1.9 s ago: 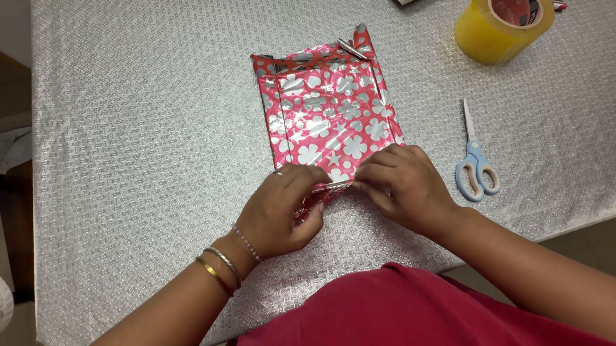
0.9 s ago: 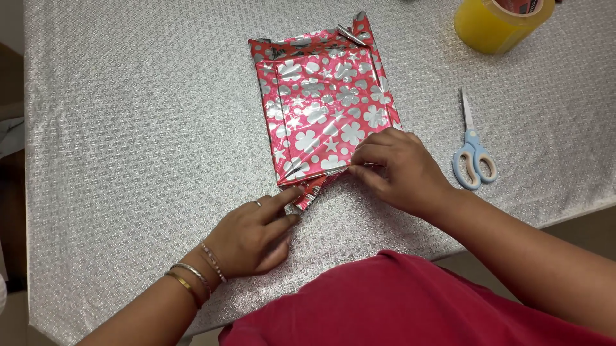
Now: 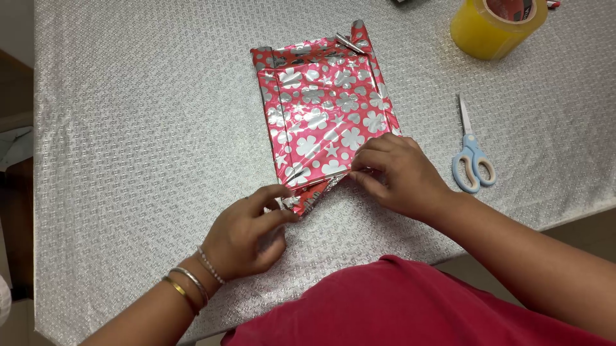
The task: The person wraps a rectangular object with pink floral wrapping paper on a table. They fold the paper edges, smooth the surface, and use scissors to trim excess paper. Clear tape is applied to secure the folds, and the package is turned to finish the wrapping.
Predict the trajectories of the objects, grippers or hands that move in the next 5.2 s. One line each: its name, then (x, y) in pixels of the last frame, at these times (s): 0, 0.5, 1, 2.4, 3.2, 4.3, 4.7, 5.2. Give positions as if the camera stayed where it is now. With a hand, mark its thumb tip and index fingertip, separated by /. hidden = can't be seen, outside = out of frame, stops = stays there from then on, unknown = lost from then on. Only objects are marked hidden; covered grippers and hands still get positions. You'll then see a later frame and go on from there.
left hand: (278, 233)/(289, 219) (274, 233)/(287, 213) (272, 230)/(289, 208) (299, 222)/(311, 197) (300, 216)/(312, 197) (299, 212)/(312, 188) (303, 208)/(311, 185) (305, 213)/(309, 176)
right hand: (353, 180)/(357, 171) (356, 199)/(349, 192) (339, 210)/(337, 206) (334, 207)/(332, 197) (365, 193)/(368, 183) (366, 178)/(368, 169) (361, 170)/(362, 163) (360, 169)/(360, 163)

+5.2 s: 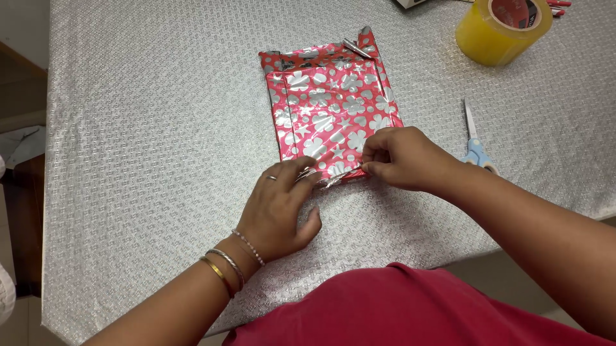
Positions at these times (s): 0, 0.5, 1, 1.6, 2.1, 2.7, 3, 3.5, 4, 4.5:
left hand: (314, 212)/(318, 175) (344, 237)/(369, 207) (334, 232)/(350, 186) (324, 217)/(344, 161) (338, 191)/(341, 140) (342, 188)/(339, 140) (346, 193)/(339, 140) (347, 198)/(337, 134) (342, 204)/(348, 154) (273, 211)/(288, 198)
right hand: (368, 170)/(367, 164) (366, 169)/(367, 163) (368, 167)/(369, 161) (368, 162)/(373, 153) (365, 172)/(360, 166) (347, 188)/(340, 185) (350, 183)/(348, 188) (352, 193)/(348, 193) (394, 190)/(389, 196) (403, 212)/(400, 203)

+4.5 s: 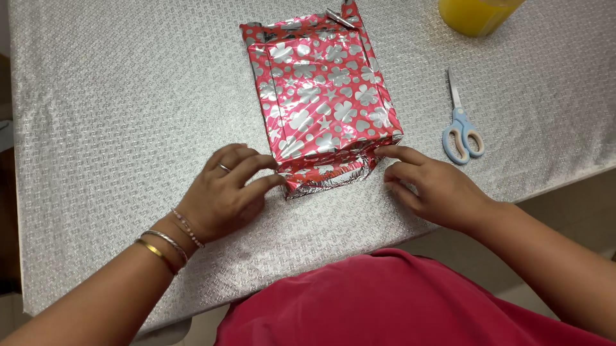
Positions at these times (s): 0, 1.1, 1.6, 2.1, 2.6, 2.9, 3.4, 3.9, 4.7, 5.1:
left hand: (262, 192)/(277, 178) (273, 178)/(269, 169) (283, 176)/(279, 171) (289, 187)/(280, 178) (286, 186)/(282, 183) (322, 190)/(336, 177) (363, 189)/(377, 168) (323, 196)/(328, 176) (285, 183)/(290, 178) (292, 188)/(292, 181)
right hand: (393, 191)/(389, 183) (383, 181)/(381, 172) (366, 203)/(364, 194) (354, 220)/(349, 210) (414, 175)/(412, 174) (410, 174)/(408, 174) (401, 171)/(398, 167) (399, 180)/(396, 175) (401, 165)/(396, 163) (400, 167)/(396, 165)

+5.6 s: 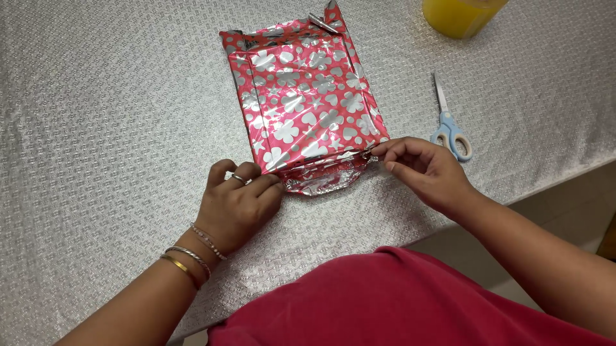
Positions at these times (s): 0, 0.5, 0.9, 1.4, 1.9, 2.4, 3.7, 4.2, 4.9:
left hand: (277, 195)/(278, 190) (271, 196)/(279, 192) (276, 190)/(277, 188) (287, 187)/(284, 183) (291, 176)/(284, 171) (290, 175)/(285, 171) (305, 170)/(299, 165) (305, 158)/(306, 154) (311, 163)/(331, 156)
right hand: (389, 166)/(385, 165) (393, 161)/(389, 159) (397, 157)/(393, 156) (399, 154)/(396, 154) (399, 151)/(396, 153) (383, 185)/(377, 184) (385, 146)/(384, 150) (385, 141)/(382, 142) (363, 147)/(360, 146)

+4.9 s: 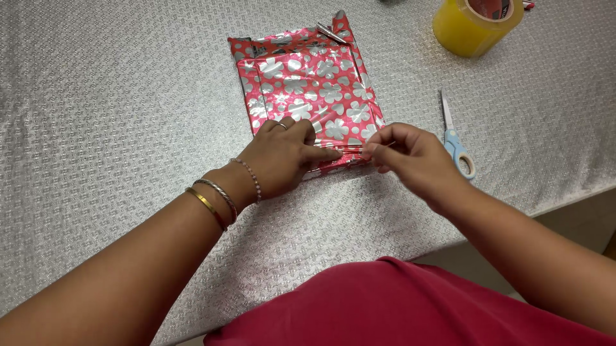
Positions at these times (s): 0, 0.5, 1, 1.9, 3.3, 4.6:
left hand: (317, 165)/(337, 158) (314, 162)/(336, 155) (318, 166)/(329, 148) (316, 166)/(321, 161) (307, 182)/(276, 145) (269, 162)/(258, 153)
right hand: (370, 150)/(367, 150) (347, 149)/(347, 141) (342, 160)/(344, 151) (345, 179)/(337, 163) (345, 164)/(378, 115) (386, 148)/(386, 136)

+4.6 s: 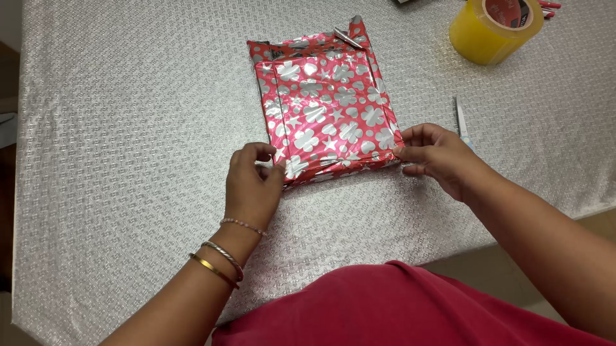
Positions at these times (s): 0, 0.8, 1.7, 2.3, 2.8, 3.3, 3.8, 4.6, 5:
package in pink and silver floral wrapping paper: (327, 109) (305, 130) (315, 120) (305, 121) (314, 112) (314, 107) (320, 106) stops
left hand: (283, 163)/(273, 153) (246, 97)/(197, 74) (259, 123)/(230, 106) (277, 157)/(265, 149) (248, 150)/(254, 134) (266, 182)/(265, 180) (266, 168)/(256, 164) (269, 167)/(264, 171) (278, 169)/(272, 172)
right hand: (400, 152)/(400, 140) (343, 206)/(325, 185) (357, 165)/(352, 150) (382, 123)/(384, 100) (390, 146)/(384, 127) (354, 175)/(350, 160) (301, 189)/(285, 167) (297, 190)/(293, 176) (283, 168)/(295, 172)

